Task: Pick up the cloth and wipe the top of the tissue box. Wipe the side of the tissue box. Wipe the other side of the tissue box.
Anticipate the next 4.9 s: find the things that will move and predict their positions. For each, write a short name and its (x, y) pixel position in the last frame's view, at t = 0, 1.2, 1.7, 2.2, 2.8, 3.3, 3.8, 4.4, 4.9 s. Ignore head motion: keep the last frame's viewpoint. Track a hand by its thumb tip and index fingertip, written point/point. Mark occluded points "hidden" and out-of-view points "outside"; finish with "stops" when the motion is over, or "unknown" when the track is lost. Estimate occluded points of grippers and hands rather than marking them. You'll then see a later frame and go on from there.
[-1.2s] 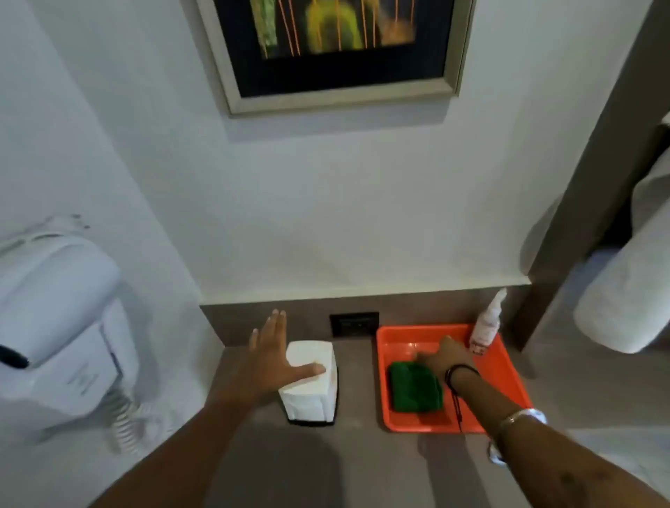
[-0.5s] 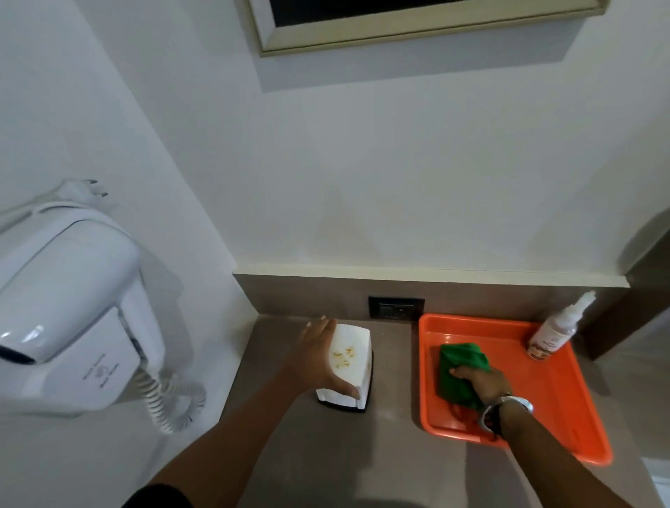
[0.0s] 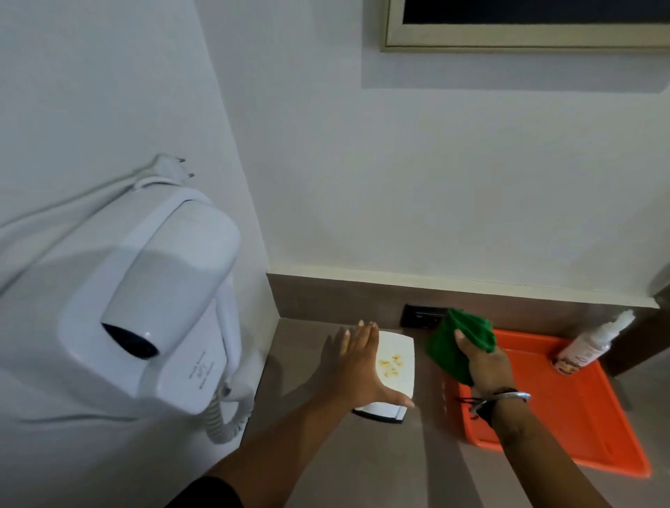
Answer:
green cloth: (461, 344) (389, 351) (393, 344) (456, 388) (424, 354) (429, 348) (431, 352) (428, 416) (498, 427)
left hand: (413, 403)/(374, 320) (390, 415)/(370, 324) (391, 419)/(367, 322) (408, 404)/(373, 317) (429, 371)/(410, 330) (430, 373)/(409, 331) (430, 370)/(408, 329) (430, 361)/(402, 321) (413, 385)/(379, 317)
right hand: (455, 336)/(457, 330) (370, 374)/(378, 336) (369, 373)/(381, 329) (454, 395)/(454, 371) (437, 351)/(419, 344) (448, 341)/(416, 332) (446, 346)/(419, 336) (426, 429)/(424, 410) (506, 419)/(483, 400)

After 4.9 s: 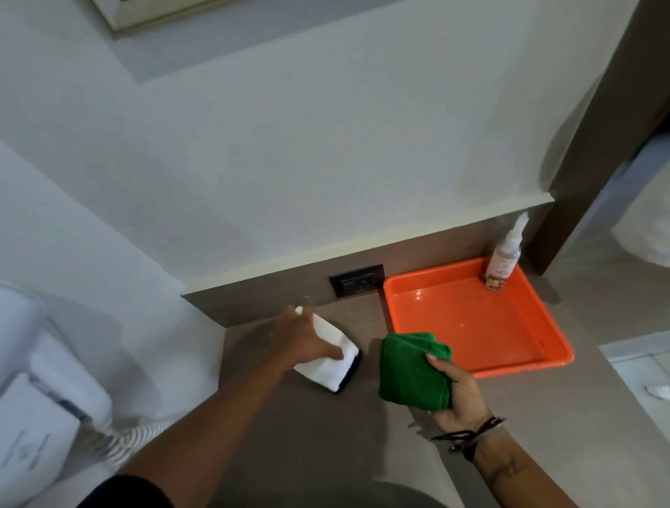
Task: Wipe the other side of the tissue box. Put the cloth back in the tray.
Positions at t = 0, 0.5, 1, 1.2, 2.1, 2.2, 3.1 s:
green cloth: (414, 371) (393, 373) (307, 392) (340, 366) (324, 396) (321, 417) (430, 326)
left hand: (343, 355)/(304, 299) (341, 319)/(304, 296) (330, 334)/(334, 304) (328, 332)/(333, 303) (335, 340)/(324, 297) (336, 337)/(324, 297) (321, 368)/(310, 295)
right hand: (424, 359)/(405, 347) (398, 362)/(395, 353) (267, 413)/(316, 387) (302, 375)/(354, 353) (303, 418)/(326, 388) (321, 435)/(321, 412) (437, 324)/(438, 331)

